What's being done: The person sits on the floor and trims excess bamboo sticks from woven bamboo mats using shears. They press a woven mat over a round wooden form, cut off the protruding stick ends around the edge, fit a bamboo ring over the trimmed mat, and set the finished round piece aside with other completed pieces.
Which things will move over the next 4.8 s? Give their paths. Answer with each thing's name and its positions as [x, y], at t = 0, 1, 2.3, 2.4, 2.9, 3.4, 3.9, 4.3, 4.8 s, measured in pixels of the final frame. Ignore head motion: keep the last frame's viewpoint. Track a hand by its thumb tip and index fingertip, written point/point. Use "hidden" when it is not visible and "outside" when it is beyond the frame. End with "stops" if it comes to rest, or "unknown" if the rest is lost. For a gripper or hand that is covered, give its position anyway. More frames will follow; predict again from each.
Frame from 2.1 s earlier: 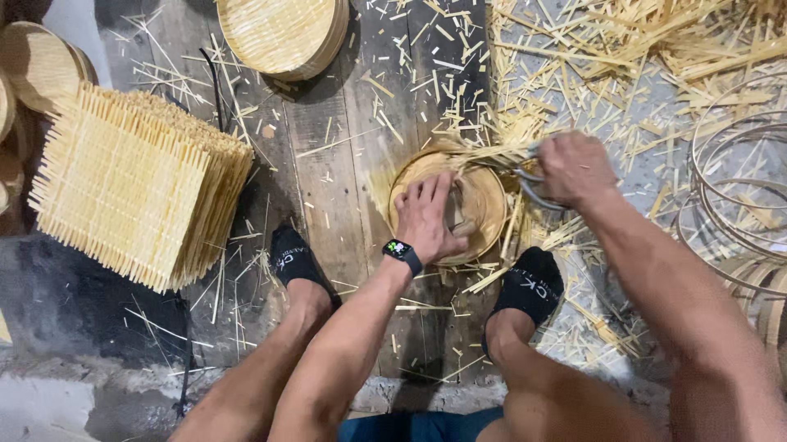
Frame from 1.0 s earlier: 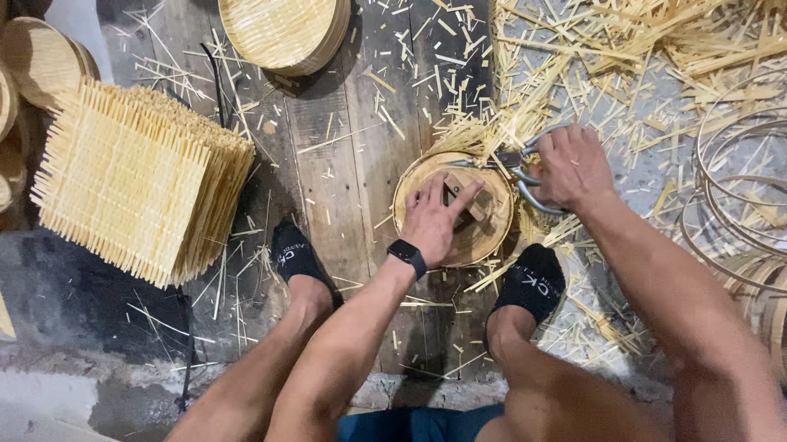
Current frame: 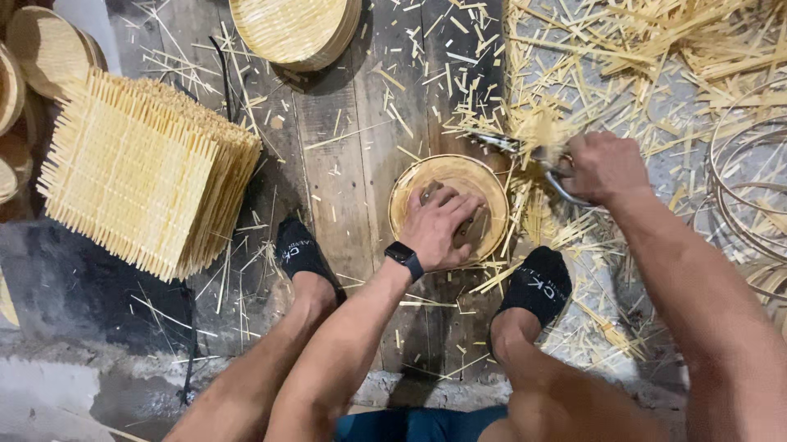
large metal shears: [536, 156] [603, 133] stops
round wooden form with handle: [451, 211] [454, 219] [453, 203] [455, 206] [451, 206] [431, 211] [442, 226] [625, 175] [602, 198]
round woven bamboo tray: [449, 211] [456, 218] [456, 207] [456, 210] [450, 209] [425, 212] [426, 227] [407, 198] [409, 80]
left hand: [466, 248]/[476, 198] [443, 153]/[437, 155] [410, 229]/[417, 224] [423, 242]/[429, 234] [443, 256]/[442, 240] [371, 206]/[394, 199] [380, 195]/[394, 200] [460, 220]/[429, 188] [372, 142]/[385, 124]
right hand: [551, 169]/[582, 162] [504, 200]/[510, 194] [508, 231]/[503, 238] [503, 231]/[502, 240] [498, 235]/[493, 241] [447, 253]/[443, 179] [447, 262]/[463, 190] [627, 200]/[654, 164] [605, 222]/[638, 186]

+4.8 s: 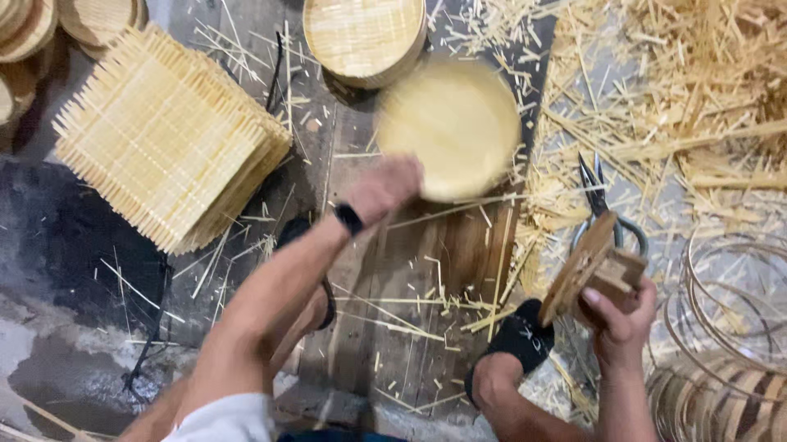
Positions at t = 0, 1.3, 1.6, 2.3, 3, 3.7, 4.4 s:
round wooden form with handle: [590, 273] [478, 228] [466, 218] hidden hidden hidden hidden
round woven bamboo tray: [448, 129] [362, 14] stops
woven bamboo mat: [155, 139] [155, 139] [157, 129] [444, 211] [448, 234] [466, 241] [466, 241]
thin bamboo ring: hidden hidden hidden hidden hidden [786, 319] [587, 417]
left hand: [393, 173]/[410, 159] [428, 201]/[428, 192] [253, 165]/[217, 137] [437, 274]/[452, 258] [388, 231]/[378, 226] [362, 212]/[338, 191] [498, 298]/[518, 300]
right hand: [593, 294]/[624, 269] [544, 240]/[515, 232] [537, 255]/[528, 255] [545, 247]/[526, 237] [529, 256]/[543, 248] [774, 326]/[778, 314] [557, 359]/[580, 350]

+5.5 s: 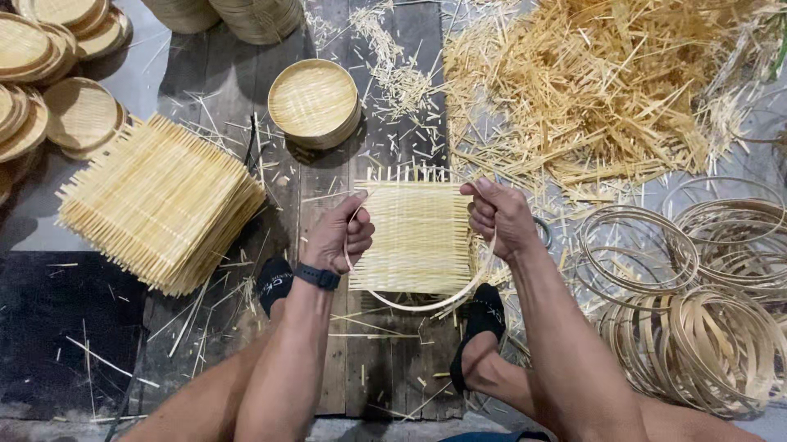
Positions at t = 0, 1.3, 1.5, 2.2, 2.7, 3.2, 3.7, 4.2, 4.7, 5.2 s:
thin bamboo ring: [421, 249] [410, 235] [417, 267] [411, 238] [410, 228] [410, 244] [408, 250] [406, 251] [419, 254] [412, 253]
left hand: [358, 191]/[361, 215] [333, 193]/[347, 213] [364, 203]/[363, 226] [340, 209]/[351, 223] [351, 216]/[353, 218] [362, 241]/[356, 237] [363, 240]/[357, 240] [362, 241]/[357, 243] [406, 206]/[405, 203] [405, 207]/[405, 210]
right hand: [482, 180]/[463, 191] [481, 189]/[455, 200] [466, 200]/[451, 216] [475, 197]/[458, 213] [461, 222]/[463, 216] [457, 239]/[460, 232] [454, 241]/[459, 236] [454, 241]/[459, 237] [382, 297]/[386, 256] [418, 205]/[418, 199]

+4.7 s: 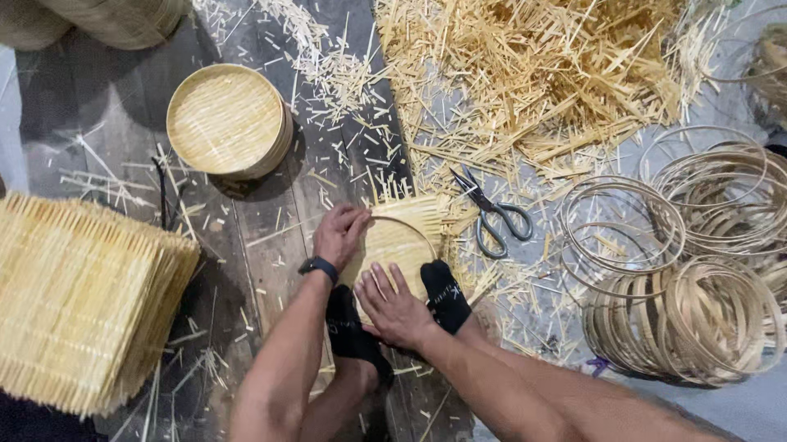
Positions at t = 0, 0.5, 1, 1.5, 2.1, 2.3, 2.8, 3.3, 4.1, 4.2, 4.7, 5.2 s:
large metal shears: [487, 209] [487, 209] [487, 209] [483, 202] [495, 236] [474, 253] [444, 236] [431, 234] [432, 232] [442, 233] [432, 231] [422, 231]
round wooden form with handle: hidden hidden hidden [361, 260] [373, 258] [382, 266] [388, 267] [388, 271] [388, 270] [386, 272] [390, 277] [393, 274]
woven bamboo mat: [393, 264] [384, 268] [385, 274] [369, 272] [371, 260] [380, 268] [386, 269] [385, 272] [384, 271] [382, 272] [388, 275] [390, 272]
thin bamboo ring: [391, 268] [384, 271] [381, 272] [363, 265] [371, 261] [380, 269] [386, 269] [385, 274] [384, 273] [381, 274] [387, 277] [389, 274]
left hand: [367, 218]/[365, 212] [366, 217]/[366, 218] [377, 230]/[369, 214] [360, 313]/[364, 297] [393, 280]/[350, 233] [405, 291]/[372, 234] [416, 281]/[377, 238] [412, 295]/[391, 246] [418, 279]/[381, 238] [416, 285]/[385, 240] [410, 311]/[407, 258] [409, 295]/[372, 246]
right hand: [360, 327]/[356, 283] [380, 219]/[378, 210] [421, 207]/[420, 201] [489, 237]/[497, 221] [483, 263]/[496, 255] [469, 269]/[486, 249] [453, 247]/[467, 228] [452, 238]/[461, 224] [451, 238]/[460, 223] [452, 235]/[460, 223] [449, 240]/[455, 219] [440, 240]/[455, 222]

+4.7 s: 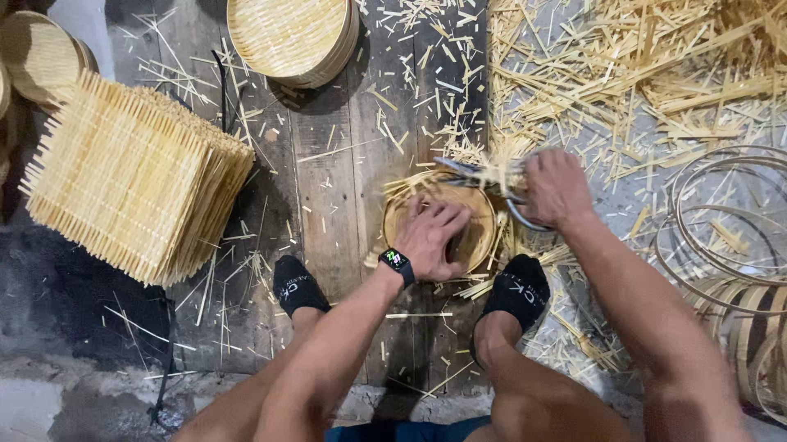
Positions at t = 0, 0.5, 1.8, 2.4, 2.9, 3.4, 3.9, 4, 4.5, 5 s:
large metal shears: [504, 182] [492, 180] [507, 186] [498, 186] [580, 166] stops
left hand: [458, 266]/[466, 208] [461, 249]/[430, 187] [459, 248]/[438, 188] [457, 260]/[461, 207] [453, 259]/[462, 209] [451, 186]/[447, 183] [408, 182]/[403, 182] [394, 206]/[389, 204] [394, 229]/[400, 227] [411, 255]/[415, 247]
right hand: [522, 196]/[537, 173] [512, 194]/[536, 175] [525, 191]/[540, 179] [523, 194]/[534, 175] [562, 191]/[608, 186] [483, 225]/[492, 226] [484, 238]/[491, 239] [485, 242]/[489, 243] [488, 240]/[486, 249] [479, 249]/[474, 254]

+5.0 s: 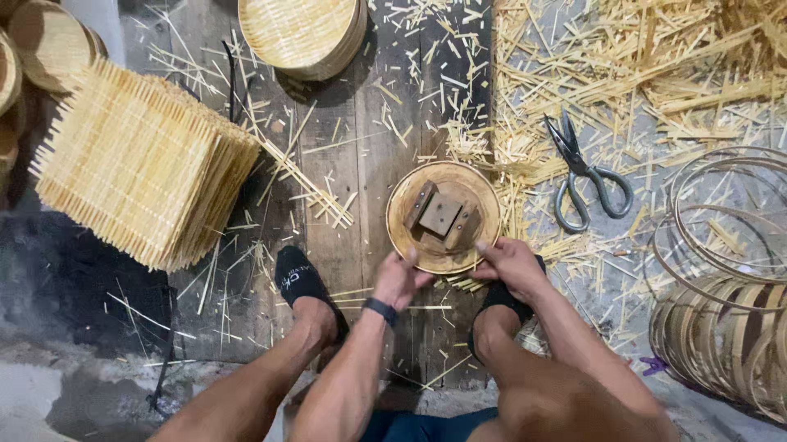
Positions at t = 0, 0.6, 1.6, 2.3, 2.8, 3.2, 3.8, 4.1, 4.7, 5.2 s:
round wooden form with handle: [443, 215] [435, 217] [441, 221] [559, 207] [576, 226] [570, 224] [453, 193] [437, 185] [437, 185] hidden
woven bamboo mat: [443, 217] [429, 216] [441, 221] [405, 192] outside outside outside stops
thin bamboo ring: [443, 217] [429, 216] [441, 221] [405, 192] outside outside outside stops
woven bamboo mat: [124, 162] [124, 162] [124, 162] [124, 162] [124, 162] [124, 162] [124, 162] [121, 151] [105, 140] [425, 191]
left hand: [412, 250]/[416, 243] [397, 237]/[389, 210] [395, 185]/[398, 208] [436, 245]/[441, 220] [322, 71]/[333, 52] [321, 73]/[330, 53] [397, 175]/[397, 169] [223, 174]/[164, 145] [145, 177]/[140, 163] [406, 251]/[421, 230]
right hand: [479, 245]/[475, 250] [456, 261]/[499, 188] [437, 257]/[450, 192] [552, 233]/[603, 185] [568, 249]/[615, 203] [562, 250]/[608, 200] [498, 196]/[490, 197] [502, 215]/[491, 222] [512, 219]/[498, 225] [516, 187]/[499, 188]

